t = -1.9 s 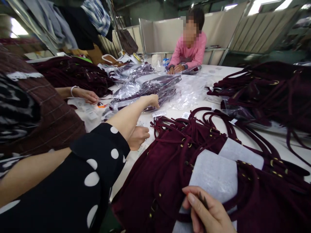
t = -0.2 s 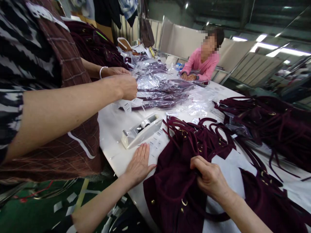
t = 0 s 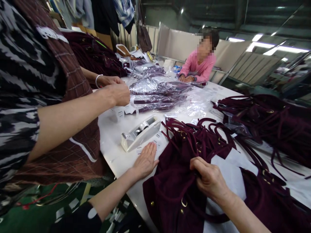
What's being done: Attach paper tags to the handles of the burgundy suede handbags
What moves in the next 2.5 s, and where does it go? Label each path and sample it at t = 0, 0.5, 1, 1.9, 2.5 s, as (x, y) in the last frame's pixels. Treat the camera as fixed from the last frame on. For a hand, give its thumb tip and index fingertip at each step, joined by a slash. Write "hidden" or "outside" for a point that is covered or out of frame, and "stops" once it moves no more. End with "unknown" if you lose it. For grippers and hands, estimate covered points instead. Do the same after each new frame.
burgundy suede handbag: (214, 191) (223, 178) (261, 199) (261, 199) outside
left hand: (157, 159)/(155, 145) (148, 157)/(150, 150) (191, 173)/(192, 162) (199, 178)/(221, 177) (206, 212)/(209, 208)
right hand: (202, 174)/(193, 173) (188, 175)/(176, 165) (239, 187)/(220, 188) outside outside

